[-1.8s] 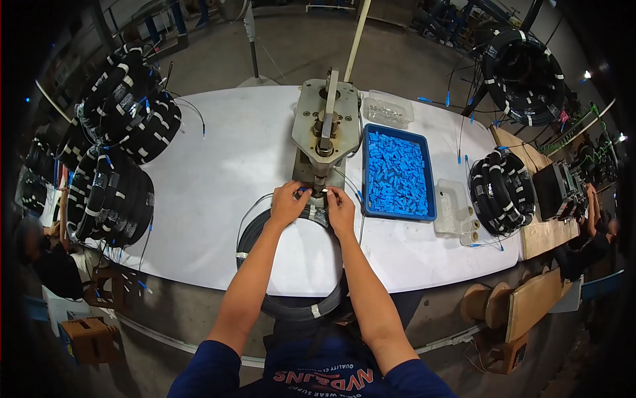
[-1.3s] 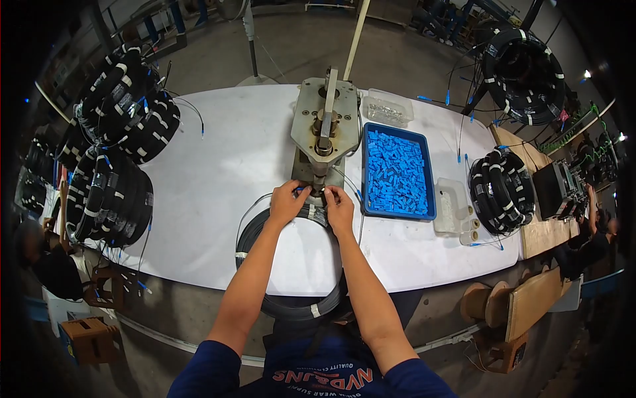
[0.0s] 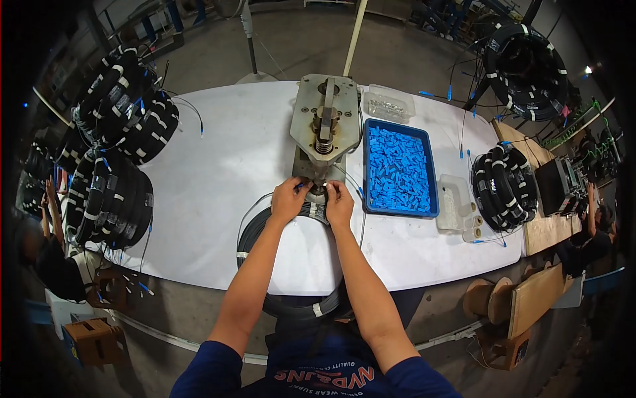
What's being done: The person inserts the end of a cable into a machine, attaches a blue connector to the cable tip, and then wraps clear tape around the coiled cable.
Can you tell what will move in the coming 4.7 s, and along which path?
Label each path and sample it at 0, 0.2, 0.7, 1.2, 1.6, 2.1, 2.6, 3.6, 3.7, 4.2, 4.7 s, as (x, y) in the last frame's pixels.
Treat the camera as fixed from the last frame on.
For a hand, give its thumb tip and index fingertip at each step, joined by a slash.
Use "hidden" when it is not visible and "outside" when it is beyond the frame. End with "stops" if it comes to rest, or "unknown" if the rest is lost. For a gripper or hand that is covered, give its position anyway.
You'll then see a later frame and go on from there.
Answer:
left hand: (310, 185)/(306, 183) (310, 185)/(306, 182) (308, 185)/(307, 181) (296, 190)/(303, 180) (296, 189)/(304, 179) (298, 190)/(305, 179) (306, 186)/(305, 183) stops
right hand: (328, 184)/(328, 185) (327, 185)/(327, 184) (329, 185)/(329, 184) (336, 195)/(329, 184) (336, 195)/(330, 184) (334, 195)/(330, 184) (330, 189)/(329, 184) stops

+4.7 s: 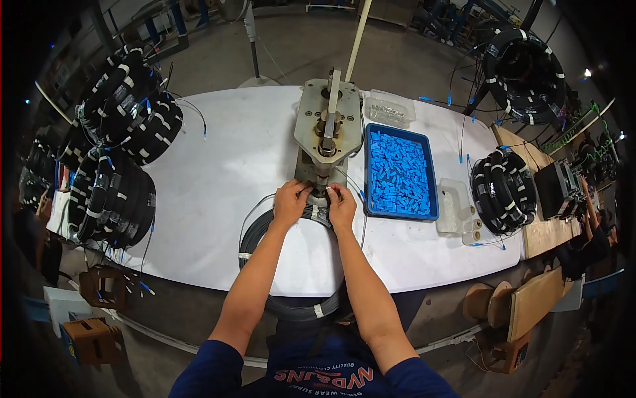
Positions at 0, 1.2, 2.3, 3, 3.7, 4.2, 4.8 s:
right hand: (329, 189)/(330, 186) (329, 186)/(330, 184) (333, 189)/(334, 182) (338, 196)/(345, 179) (333, 197)/(341, 182) (333, 198)/(342, 181) (335, 196)/(346, 177)

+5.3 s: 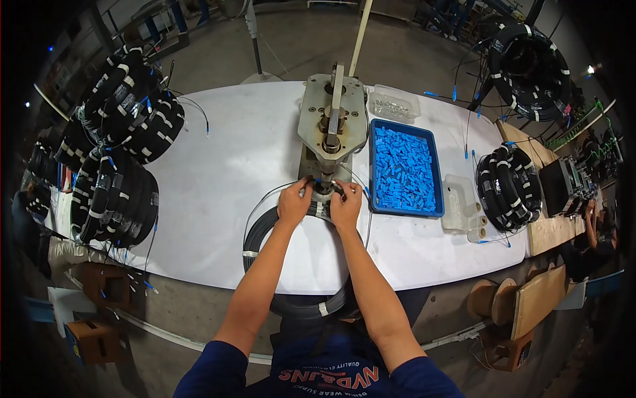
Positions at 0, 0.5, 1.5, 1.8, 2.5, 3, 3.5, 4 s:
coiled black cable: (300, 259) (299, 258) (301, 259) (302, 279) (320, 284) (327, 277) (364, 261) (368, 257)
left hand: (310, 185)/(309, 177) (311, 185)/(309, 178) (307, 185)/(304, 181) (319, 214)/(317, 215) (361, 231)/(361, 227) (359, 226)/(354, 229) (376, 213)/(373, 216) (387, 214)/(392, 207)
right hand: (337, 195)/(338, 180) (337, 191)/(338, 180) (337, 189)/(338, 186) (347, 219)/(347, 215) (371, 249)/(374, 244) (375, 243)/(376, 240) (400, 216)/(398, 214) (406, 215)/(405, 211)

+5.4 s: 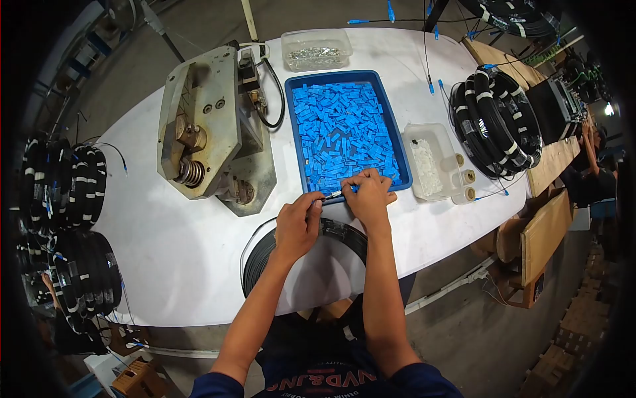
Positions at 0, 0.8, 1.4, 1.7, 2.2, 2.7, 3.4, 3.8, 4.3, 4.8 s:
coiled black cable: (308, 271) (304, 276) (302, 299) (301, 311) (301, 322) (308, 307) stops
small blue connector: (354, 188) (354, 201) (334, 238) (330, 242) (330, 283) (328, 297) (324, 296) stops
left hand: (318, 202)/(321, 198) (316, 209)/(318, 206) (300, 243)/(303, 238) (296, 252)/(298, 245) (302, 286)/(305, 278) (315, 291)/(318, 284) (313, 288)/(318, 283) stops
right hand: (344, 189)/(344, 187) (348, 203)/(352, 201) (337, 240)/(336, 236) (336, 241)/(337, 238) (326, 288)/(327, 278) (323, 300)/(321, 292) (323, 297)/(328, 284) stops

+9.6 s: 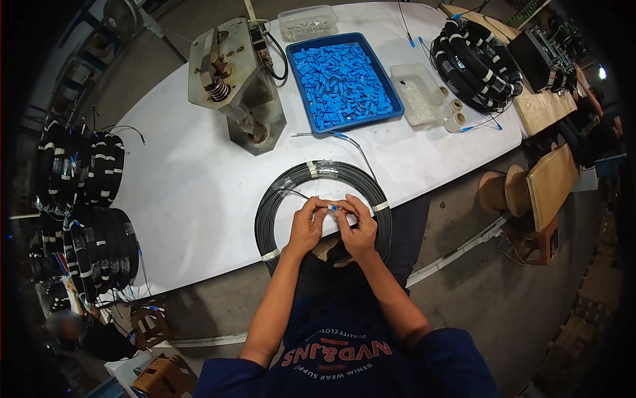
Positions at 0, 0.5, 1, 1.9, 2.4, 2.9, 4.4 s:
small blue connector: (334, 208) (341, 206) (334, 206) (338, 201) (334, 204) (331, 204) (351, 192)
left hand: (324, 208)/(328, 206) (326, 208)/(329, 206) (325, 207)/(328, 206) (322, 206)/(320, 202) (320, 212)/(318, 209) (316, 206)/(315, 205) (317, 202)/(317, 193)
right hand: (336, 212)/(344, 196) (343, 210)/(344, 202) (338, 211)/(338, 203) (334, 205)/(334, 197) (330, 210)/(332, 199) (329, 208)/(332, 200) (353, 195)/(351, 185)

